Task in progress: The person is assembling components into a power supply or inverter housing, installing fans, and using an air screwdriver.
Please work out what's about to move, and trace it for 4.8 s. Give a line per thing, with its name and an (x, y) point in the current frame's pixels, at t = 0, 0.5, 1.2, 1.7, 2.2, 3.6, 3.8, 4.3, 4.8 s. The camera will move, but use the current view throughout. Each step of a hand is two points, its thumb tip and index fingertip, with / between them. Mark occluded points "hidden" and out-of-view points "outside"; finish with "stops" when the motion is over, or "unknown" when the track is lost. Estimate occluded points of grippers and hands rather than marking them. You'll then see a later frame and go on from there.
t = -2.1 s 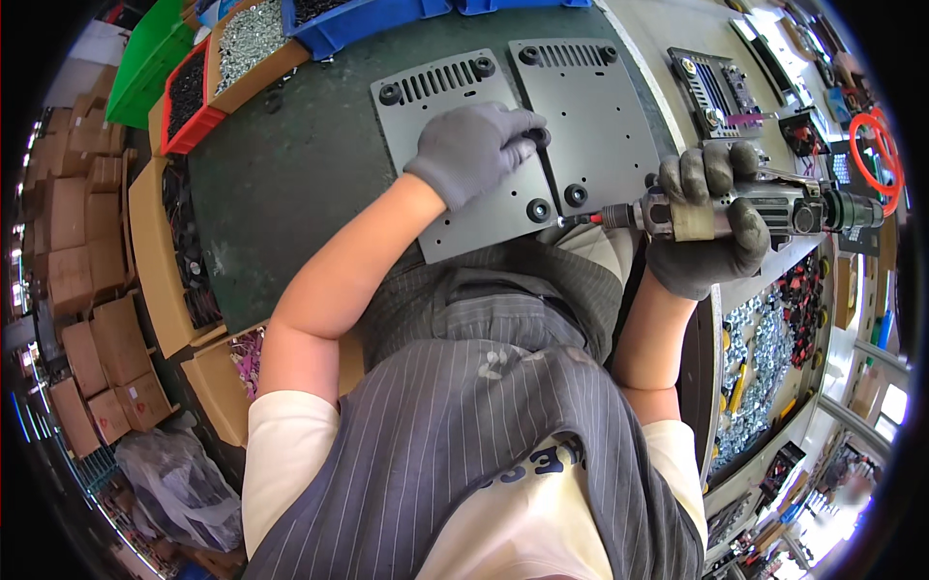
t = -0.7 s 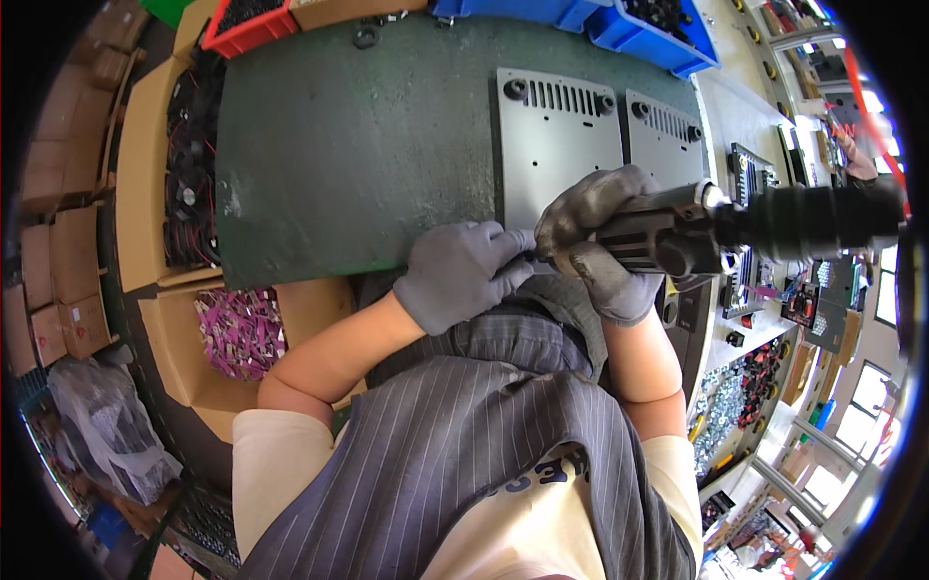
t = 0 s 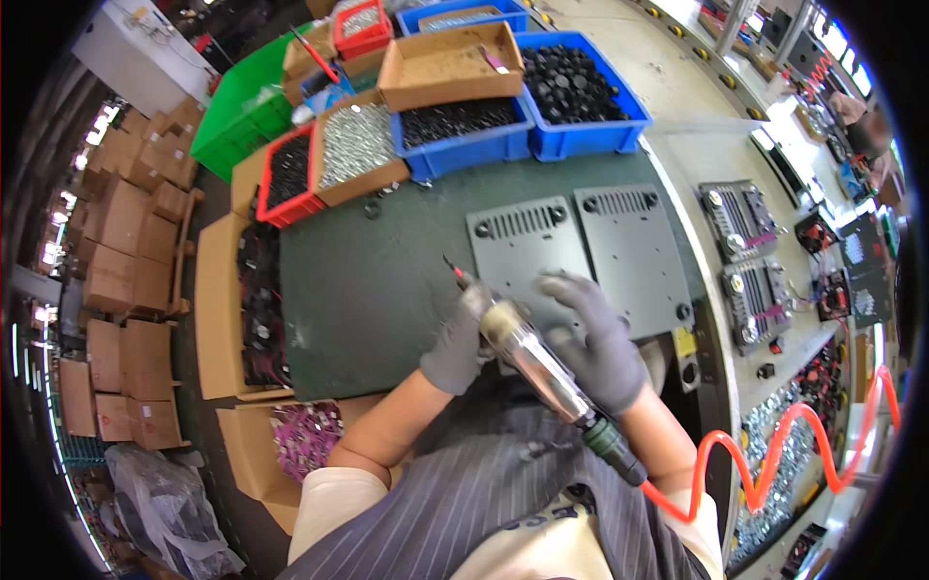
pneumatic screwdriver: (534, 362) (537, 309) (527, 312) (527, 312) (530, 308) (634, 414) (637, 421) (625, 424) (626, 420)
small black screws: hidden hidden hidden hidden (352, 182) (607, 317) (625, 335) (556, 272) (541, 272)
left hand: (482, 283)/(523, 299) (432, 179)/(422, 189) (282, 170)/(277, 157) (281, 175)/(279, 172) (343, 177)/(360, 168) (610, 302)/(612, 310) (629, 317)/(633, 327) (551, 270)/(562, 244) (534, 265)/(548, 244)
right hand: (555, 336)/(551, 288) (535, 344)/(533, 327) (529, 345)/(533, 324) (529, 342)/(532, 323) (535, 338)/(530, 319) (626, 458)/(625, 403) (631, 465)/(628, 413) (617, 461)/(619, 427) (614, 452)/(621, 421)

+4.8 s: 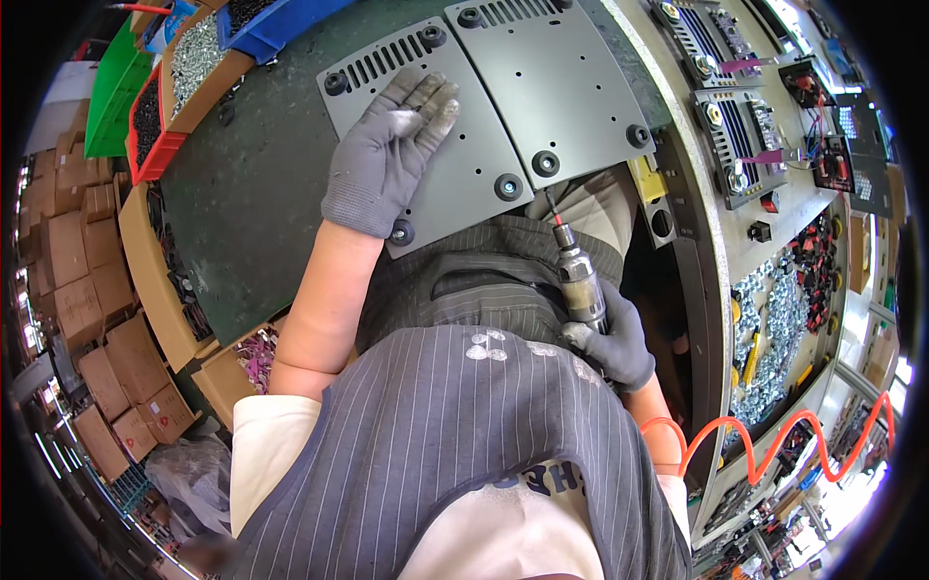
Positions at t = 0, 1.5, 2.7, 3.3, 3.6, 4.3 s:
pneumatic screwdriver: (582, 290) (459, 265) (623, 279) (593, 252) (596, 241) (705, 316)
gray L-shaped metal housing: (443, 157) (443, 157) (402, 103) (415, 90) (422, 93) (383, 135)
small black screws: (418, 113) (349, 165) hidden hidden hidden hidden
left hand: (406, 108)/(421, 76) (338, 134)/(363, 151) (422, 139)/(388, 108) (428, 128)/(402, 104) (432, 127)/(398, 104) (292, 157)/(299, 137)
right hand: (569, 335)/(576, 290) (469, 335)/(451, 251) (640, 365)/(592, 271) (602, 320)/(561, 218) (588, 321)/(573, 227) (692, 354)/(691, 303)

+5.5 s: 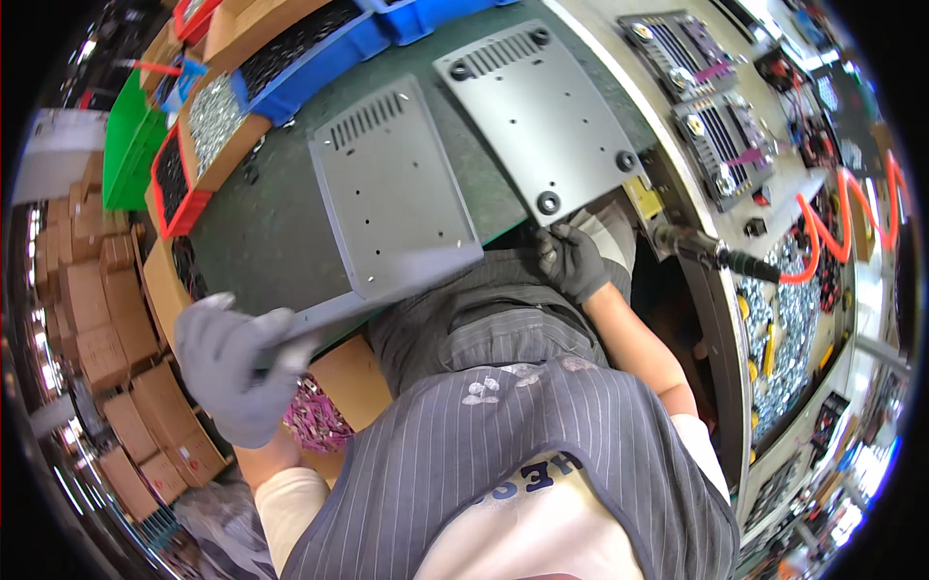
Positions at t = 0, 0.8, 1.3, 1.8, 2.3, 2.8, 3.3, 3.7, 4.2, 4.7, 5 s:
gray L-shaped metal housing: (395, 210) (343, 232) (391, 147) (430, 149) stops
gray L-shaped metal housing: (539, 122) (594, 110) (510, 73) (543, 80) stops
red rocker switch: hidden hidden hidden hidden hidden (541, 257) (672, 125) (655, 91) (652, 74) (646, 51) (660, 81)
red rocker switch: hidden hidden hidden hidden hidden (529, 258) (537, 283) hidden hidden hidden outside
left hand: (306, 321)/(277, 305) (353, 309)/(343, 287) (432, 246)/(422, 233) (439, 300)/(436, 293) (591, 269)/(601, 260) (521, 195)/(562, 212) (560, 305)/(595, 294) (647, 68)/(605, 29) (638, 82)/(600, 56) (644, 62)/(595, 43) unknown
right hand: (559, 228)/(547, 225) (703, 186)/(713, 163) (604, 99)/(606, 65) (782, 228)/(811, 216) (795, 222)/(806, 204) (541, 274)/(539, 229) (677, 143)/(681, 98) (685, 85)/(674, 76) (663, 83)/(680, 59) (659, 62)/(650, 32) (663, 102)/(729, 49)

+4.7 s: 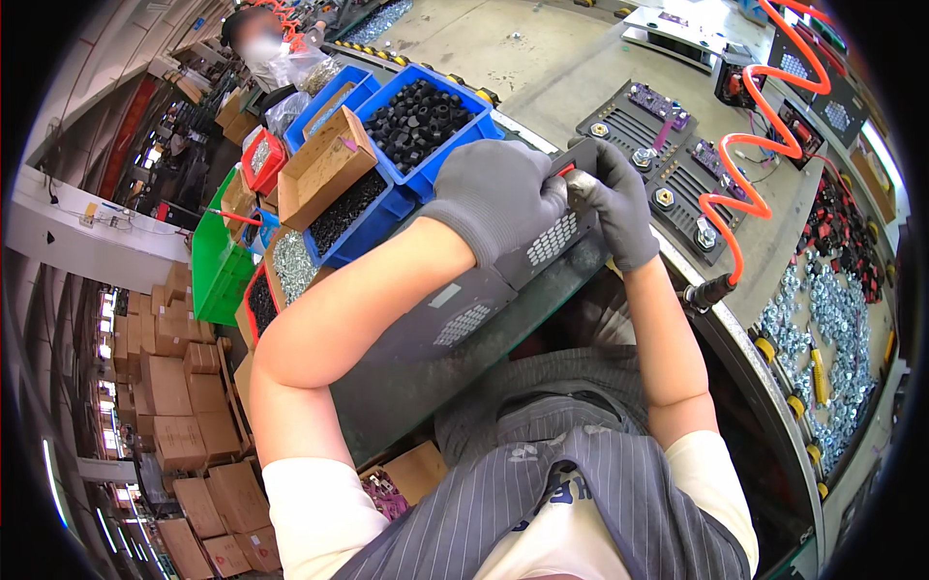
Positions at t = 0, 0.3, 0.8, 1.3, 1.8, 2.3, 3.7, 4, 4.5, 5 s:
red rocker switch: (566, 171) (573, 203) stops
red rocker switch: hidden (452, 183) (461, 289) (465, 298) (449, 301) (455, 290) (436, 323) stops
black cooling fan: hidden hidden hidden hidden hidden hidden hidden hidden (308, 428) (267, 418)
black cooling fan: hidden hidden hidden hidden hidden hidden hidden hidden (316, 434) (280, 422)
left hand: (561, 185)/(525, 184) (466, 79)/(517, 112) (461, 302)/(466, 208) (412, 312)/(398, 274) (460, 328)/(426, 308) (451, 303)/(426, 297) (393, 380)/(389, 364) (328, 440)/(310, 440) (302, 432)/(303, 434) (275, 421)/(265, 428)
right hand: (573, 177)/(574, 147) (550, 225)/(582, 154) (485, 308)/(459, 254) (487, 303)/(494, 279) (474, 294)/(498, 283) (476, 292)/(478, 248) (632, 175)/(618, 180) (650, 174)/(630, 165) (641, 170)/(625, 173) (662, 168)/(635, 167)

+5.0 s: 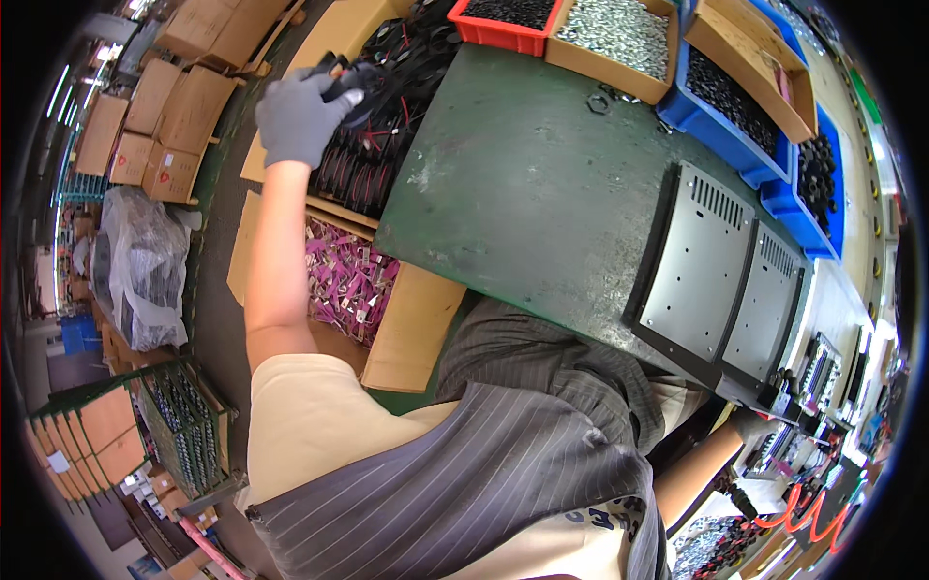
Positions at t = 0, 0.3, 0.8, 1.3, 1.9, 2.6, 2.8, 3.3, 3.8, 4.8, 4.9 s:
pneumatic screwdriver: (737, 497) (737, 497) (737, 497) (737, 497) (737, 497) (748, 487) (752, 498) (734, 501) (752, 520) (694, 513) (693, 511)
black cooling fan: (360, 87) (703, 173) (785, 347) (786, 364) stops
black cooling fan: (366, 106) (647, 171) (734, 281) stops
handful of black screws: hidden hidden hidden hidden hidden (734, 94) (719, 77) (718, 74) (578, 319) (709, 411) (705, 415)
left hand: (364, 99)/(337, 93) (648, 136)/(623, 116) (790, 320)/(767, 283) (737, 71)/(736, 50) (773, 154)/(775, 126) (755, 101)/(753, 101) (740, 71)/(744, 79) (725, 59)/(745, 67) (599, 312)/(601, 314) (725, 407)/(714, 410) (726, 411)/(713, 408)
right hand: (795, 407)/(794, 382) (787, 402)/(788, 378) (677, 453)/(667, 448) (661, 450)/(654, 446) (658, 448)/(652, 444) (736, 505)/(721, 497) (736, 485)/(726, 479) (710, 466)/(702, 454) (687, 531)/(713, 497) (652, 531)/(660, 487) (648, 528)/(661, 485)

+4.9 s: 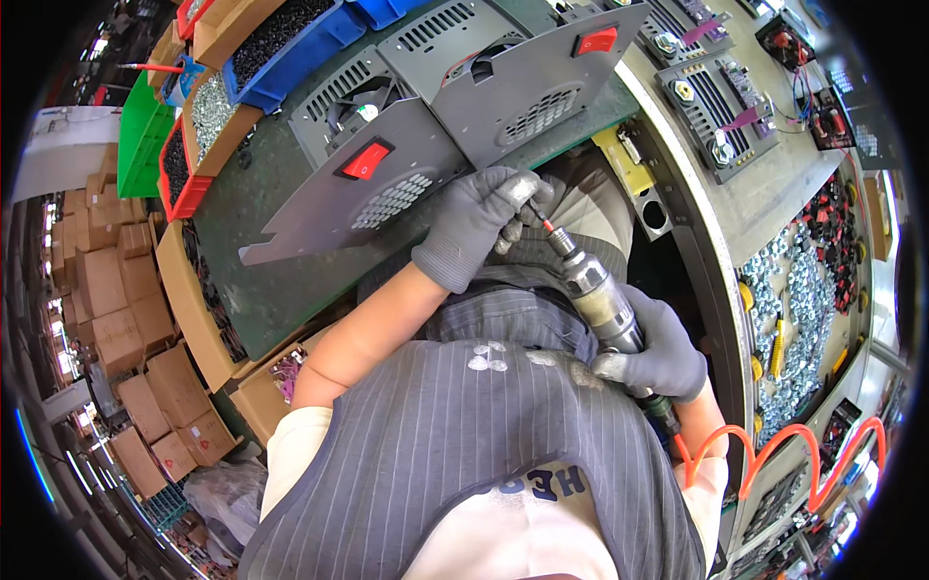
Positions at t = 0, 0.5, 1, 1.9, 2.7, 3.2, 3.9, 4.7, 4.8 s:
pneumatic screwdriver: (607, 312) (665, 235) (665, 222) (684, 234) (678, 214) (669, 236) (563, 213) (613, 296) (602, 295)
black cooling fan: (486, 61) (486, 61) (509, 75) (523, 86) (509, 73) (508, 76) (508, 76) hidden hidden
handful of black screws: (525, 203) hidden hidden hidden hidden (417, 64) (418, 24) hidden hidden
left hand: (527, 175)/(541, 186) (256, 212)/(366, 229) (482, 69)/(457, 67) (547, 105)/(521, 122) (560, 87)/(556, 101) (435, 37)/(467, 47) outside/(459, 25) (464, 108)/(475, 94) (461, 108)/(473, 93)
right hand: (602, 373)/(596, 306) (659, 305)/(653, 242) (664, 290)/(660, 238) (688, 294)/(675, 240) (670, 283)/(671, 219) (664, 340)/(643, 240) (555, 330)/(542, 208) (605, 378)/(595, 296) (595, 369)/(589, 290)

